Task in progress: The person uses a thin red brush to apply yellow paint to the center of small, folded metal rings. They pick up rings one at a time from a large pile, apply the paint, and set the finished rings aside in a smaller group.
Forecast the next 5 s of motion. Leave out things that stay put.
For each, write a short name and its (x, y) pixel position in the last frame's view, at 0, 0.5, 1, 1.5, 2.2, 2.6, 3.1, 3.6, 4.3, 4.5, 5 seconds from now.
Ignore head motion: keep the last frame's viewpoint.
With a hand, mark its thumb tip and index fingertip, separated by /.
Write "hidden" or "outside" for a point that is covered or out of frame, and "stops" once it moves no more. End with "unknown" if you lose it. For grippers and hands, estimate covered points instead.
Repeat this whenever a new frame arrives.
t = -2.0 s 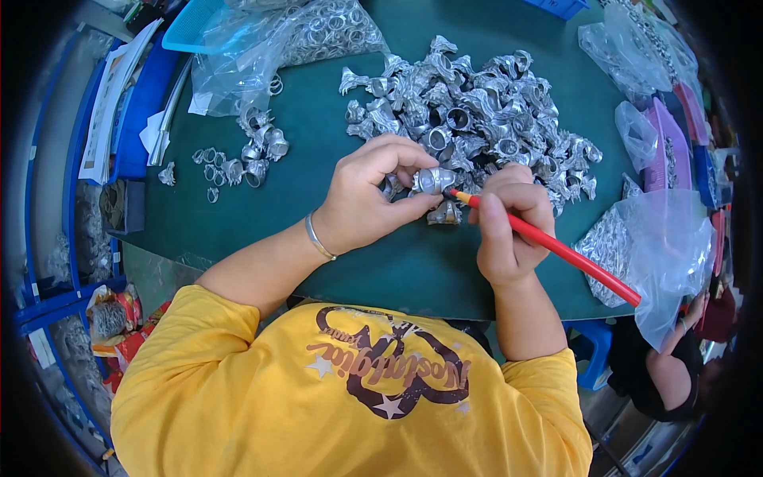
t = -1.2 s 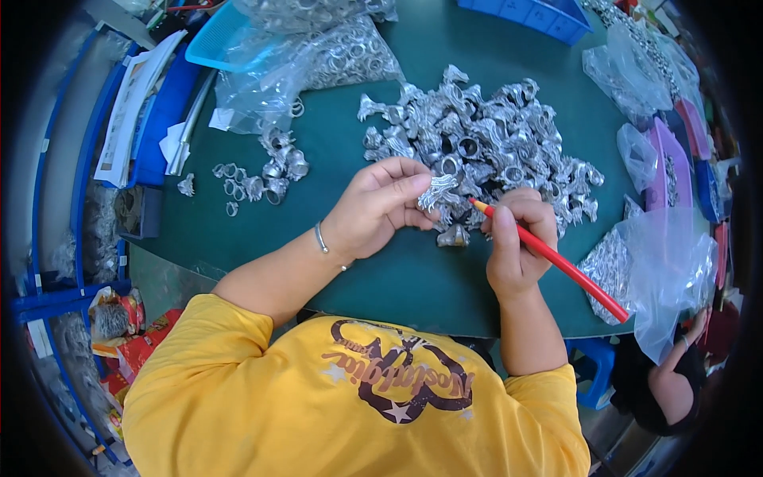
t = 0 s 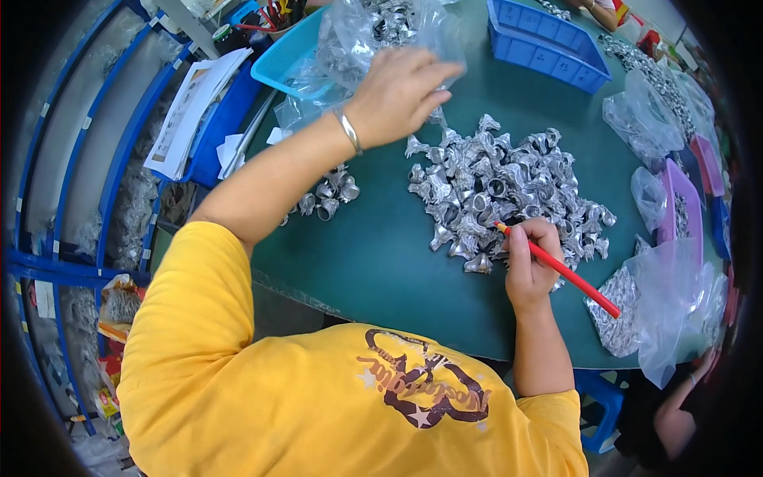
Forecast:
red pencil-like brush: (559, 266) (559, 271) (558, 280) (518, 281) (559, 277) (524, 272) (524, 277) (523, 275) (516, 273) (519, 274) (509, 272)
silver metal ring: (416, 145) (423, 131) (476, 230) (469, 240) (470, 240) (473, 233) (480, 225) hidden hidden hidden hidden
silver metal ring: hidden hidden hidden hidden hidden hidden hidden hidden (422, 170) (409, 171) (470, 223)
left hand: (448, 91)/(455, 73) (423, 139)/(413, 134) (470, 246)/(478, 213) (474, 252)/(479, 221) (468, 254)/(478, 229) (468, 235)/(463, 223) (446, 204)/(468, 220) (378, 6)/outside (431, 173)/(424, 170) (416, 174)/(402, 170) (459, 237)/(462, 220)
right hand: (512, 230)/(515, 235) (510, 231)/(514, 236) (514, 235)/(517, 232) (481, 240)/(498, 233) (503, 243)/(509, 249) (483, 246)/(498, 222) (495, 228)/(501, 218) (506, 223)/(505, 218) (496, 226)/(499, 219) (499, 225)/(501, 218) (478, 237)/(495, 216)

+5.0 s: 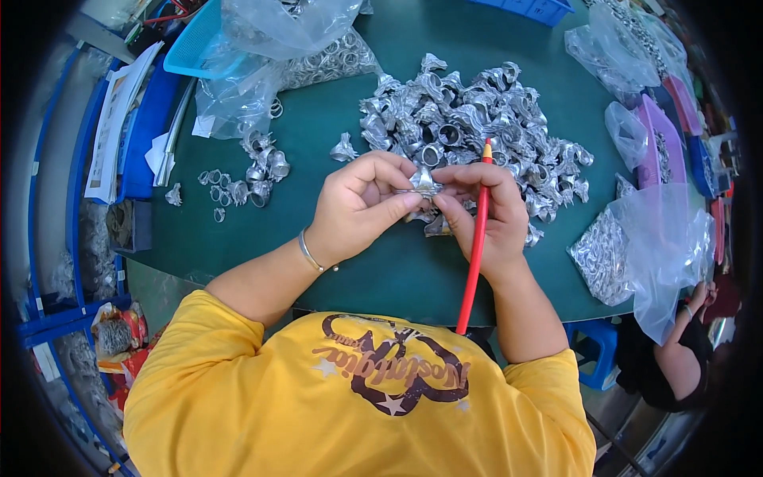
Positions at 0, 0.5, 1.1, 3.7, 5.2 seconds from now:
red pencil-like brush: (479, 236) (523, 254) (476, 243) hidden (500, 251)
silver metal ring: (424, 184) (413, 199) (412, 202) hidden hidden
silver metal ring: (343, 149) (343, 149) (343, 149) (400, 168) (401, 201)
left hand: (413, 203)/(414, 181) (416, 213)/(420, 181) (413, 216)/(409, 165) (395, 152)/(403, 145) (412, 192)/(414, 185)
right hand: (437, 198)/(453, 171) (461, 217)/(470, 216) (444, 194)/(446, 180) unknown

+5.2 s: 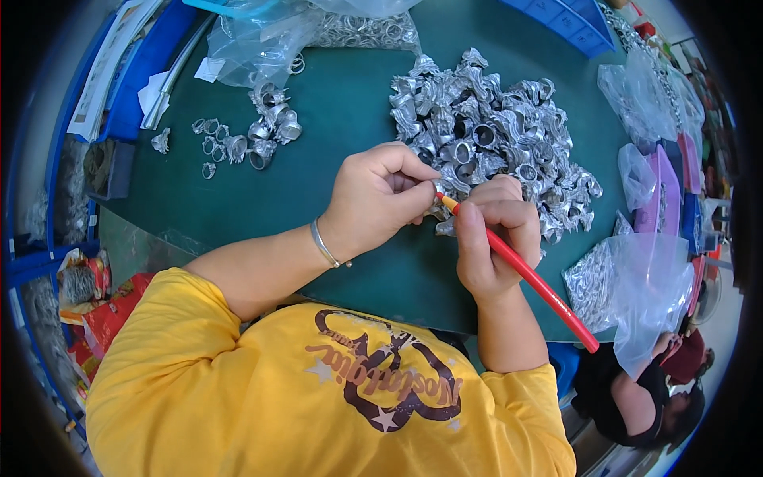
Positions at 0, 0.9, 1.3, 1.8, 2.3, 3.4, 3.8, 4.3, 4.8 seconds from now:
red pencil-like brush: (521, 267) (464, 236) (470, 241) (466, 234) (465, 243) (531, 262) (524, 274) (493, 251) (498, 256)
silver metal ring: (427, 194) (444, 196) hidden hidden hidden hidden hidden hidden hidden
silver metal ring: hidden hidden hidden (398, 127) (431, 180) (421, 186) (421, 188) (429, 190) (450, 157)
left hand: (433, 185)/(437, 179) (425, 191)/(433, 178) outside (407, 133)/(395, 119) (436, 198)/(445, 160) (426, 207)/(434, 174) (426, 210)/(433, 179) (425, 195)/(437, 155) (447, 192)/(443, 161)
right hand: (458, 202)/(477, 214) (458, 193)/(470, 180) (474, 182)/(491, 186) (472, 178)/(480, 178) (452, 192)/(469, 192) (466, 206)/(480, 208) (454, 210)/(467, 214) (449, 197)/(478, 184) (466, 195)/(495, 197)

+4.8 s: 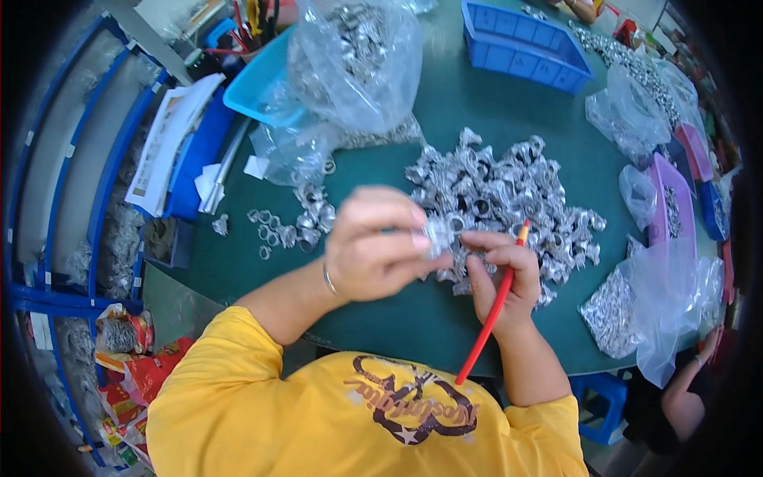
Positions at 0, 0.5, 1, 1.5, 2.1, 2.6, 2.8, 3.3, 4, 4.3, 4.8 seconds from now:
red pencil-like brush: (498, 303) (493, 298) (490, 294) (531, 295) (536, 301) (533, 306) (545, 298) (546, 294) (554, 298) (553, 302) (541, 297)
silver metal ring: hidden hidden (448, 228) (448, 242) (450, 252) (449, 254) (451, 252) (458, 242) hidden hidden hidden
silver metal ring: hidden hidden hidden (378, 219) (378, 219) (378, 219) (378, 219) (378, 219) (378, 219) (386, 218) (405, 225)
left hand: (445, 259)/(427, 240) (415, 189)/(409, 182) (434, 243)/(437, 233) (449, 263)/(449, 230) (451, 271)/(456, 239) (449, 268)/(457, 240) (446, 270)/(454, 241) (443, 247)/(450, 221) (335, 32)/(329, 14) (395, 227)/(391, 205) (427, 250)/(406, 218)
right hand: (468, 259)/(488, 256) (472, 248)/(481, 246) (464, 248)/(477, 243) (507, 248)/(523, 201) (480, 262)/(490, 266) (474, 258)/(482, 265) (495, 253)/(502, 259) (500, 252)/(507, 254) (516, 248)/(519, 254) (512, 251)/(517, 255) (494, 253)/(501, 257)

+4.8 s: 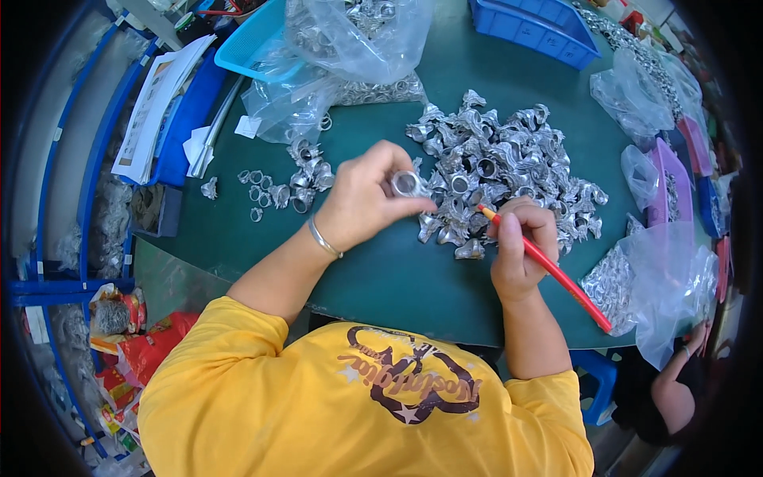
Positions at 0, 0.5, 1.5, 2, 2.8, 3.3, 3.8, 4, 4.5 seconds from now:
red pencil-like brush: (548, 265) (544, 269) (527, 276) (527, 276) (548, 266) stops
silver metal ring: (407, 184) (436, 224) (426, 225) (426, 228) (436, 224) (430, 219) hidden hidden hidden
silver metal ring: (416, 166) (416, 166) (416, 166) (416, 166) (416, 166) (416, 166) (416, 166) (412, 171) (451, 210)
left hand: (428, 212)/(406, 177) (448, 253)/(456, 214) (443, 245)/(442, 221) (444, 246)/(441, 224) (445, 254)/(450, 220) (435, 240)/(441, 206) (398, 67)/(387, 42) (408, 181)/(398, 172) (438, 220)/(442, 202)
right hand: (501, 216)/(508, 220) (494, 218)/(501, 222) (461, 237)/(473, 238) (457, 237)/(468, 238) (491, 225)/(498, 229) (495, 218)/(502, 225) stops

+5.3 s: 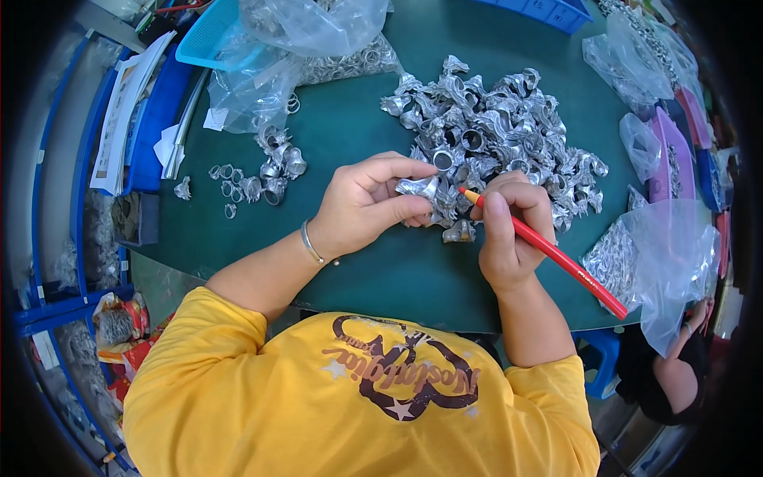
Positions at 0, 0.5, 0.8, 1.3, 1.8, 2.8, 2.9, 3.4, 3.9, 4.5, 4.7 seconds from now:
red pencil-like brush: (546, 247) (535, 257) (534, 257) (546, 246) (546, 246) (550, 248) (548, 249) (538, 258) (543, 255) (551, 257) (550, 256)
silver metal ring: (418, 187) (420, 199) (420, 203) (424, 202) hidden hidden hidden hidden hidden hidden hidden
silver metal ring: hidden hidden hidden hidden hidden (431, 189) (432, 189) (428, 200) (426, 197) (435, 215) (433, 134)
left hand: (424, 204)/(435, 174) (432, 221)/(433, 186) (432, 224)/(432, 192) (421, 208)/(425, 189) (371, 21)/(364, 5) (429, 208)/(436, 169) (431, 209)/(437, 172) (434, 218)/(438, 186) (431, 215)/(433, 184) (428, 221)/(437, 202) (399, 138)/(401, 144)
right hand: (483, 197)/(491, 199) (462, 216)/(473, 215) (458, 209)/(469, 213) (488, 191)/(494, 193) (485, 190)/(492, 194) (488, 193)/(496, 195) (491, 193)/(496, 195) (467, 208)/(476, 210) (468, 203)/(476, 207) (490, 199)/(496, 203) (489, 198)/(497, 204)

